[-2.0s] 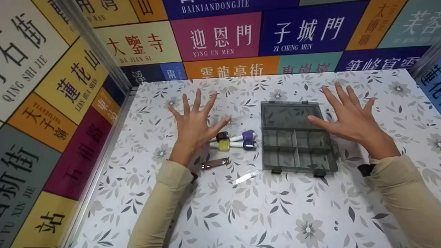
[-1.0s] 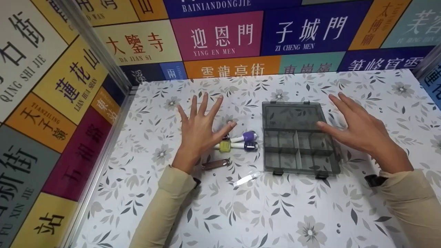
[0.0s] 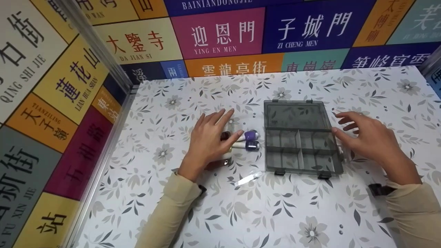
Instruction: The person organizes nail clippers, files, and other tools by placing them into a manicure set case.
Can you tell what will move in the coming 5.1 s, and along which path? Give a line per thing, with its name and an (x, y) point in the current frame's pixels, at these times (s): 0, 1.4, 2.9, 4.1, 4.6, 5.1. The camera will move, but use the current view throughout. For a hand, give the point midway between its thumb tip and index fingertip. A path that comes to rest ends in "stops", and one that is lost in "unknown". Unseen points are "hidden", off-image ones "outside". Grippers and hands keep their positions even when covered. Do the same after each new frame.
purple nail polish bottle: (249, 136) (249, 136) (250, 135) (265, 132) (274, 134) (284, 137)
left hand: (242, 118) (259, 131) (256, 133) (269, 128) (279, 130) (288, 132)
right hand: (336, 120) (333, 129) stops

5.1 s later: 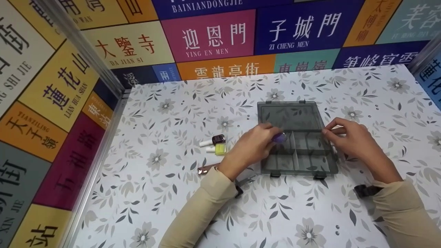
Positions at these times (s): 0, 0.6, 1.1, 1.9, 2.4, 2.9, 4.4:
left hand: (282, 134) (284, 134) (278, 133) (255, 140) (248, 143) (251, 145) (255, 138)

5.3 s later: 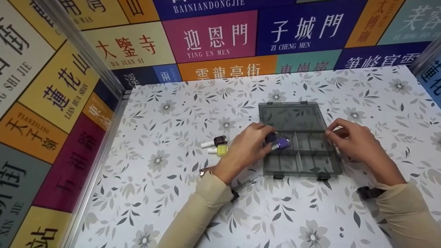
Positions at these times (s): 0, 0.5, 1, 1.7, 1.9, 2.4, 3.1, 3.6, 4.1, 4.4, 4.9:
dark navy nail polish bottle: (270, 137) (278, 136) (283, 149) stops
left hand: (276, 135) (285, 134) (288, 125) (280, 125) (278, 125) (269, 126) (256, 129) (240, 130) (231, 132) (228, 132) (228, 135)

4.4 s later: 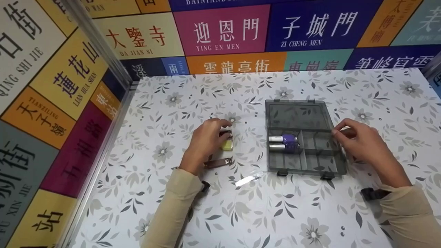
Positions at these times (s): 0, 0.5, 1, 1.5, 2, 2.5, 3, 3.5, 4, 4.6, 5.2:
dark red nail polish bottle: (225, 134) (224, 133) (225, 132) (225, 133) (225, 134) (226, 133) (229, 132) (248, 133) (268, 137) (294, 140) (316, 137)
left hand: (234, 127) (233, 130) (232, 131) (233, 132) (230, 134) (231, 133) (235, 132) (254, 131) (273, 134) (298, 137) (321, 134)

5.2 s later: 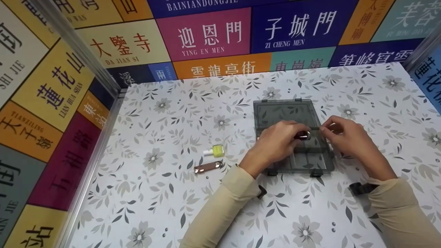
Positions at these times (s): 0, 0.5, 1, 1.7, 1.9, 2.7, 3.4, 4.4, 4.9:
dark red nail polish bottle: (302, 135) (311, 135) (315, 134) (313, 139) (308, 140) stops
left hand: (307, 132) (317, 133) (320, 130) (319, 130) (315, 131) (293, 130) (265, 138) (242, 144) (232, 143)

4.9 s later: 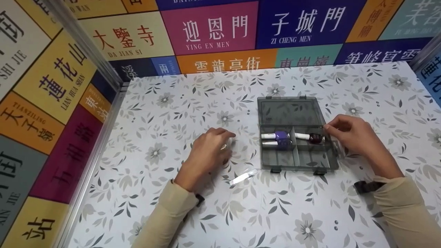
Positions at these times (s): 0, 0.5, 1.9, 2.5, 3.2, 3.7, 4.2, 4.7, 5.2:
yellow nail polish bottle: hidden (222, 146) (247, 145) (260, 143) (279, 141) (295, 139) (305, 138) (311, 137) (316, 140)
left hand: (236, 139) (227, 145) (256, 140) (268, 138) (291, 136) (305, 134) (313, 133) (320, 133) (327, 135)

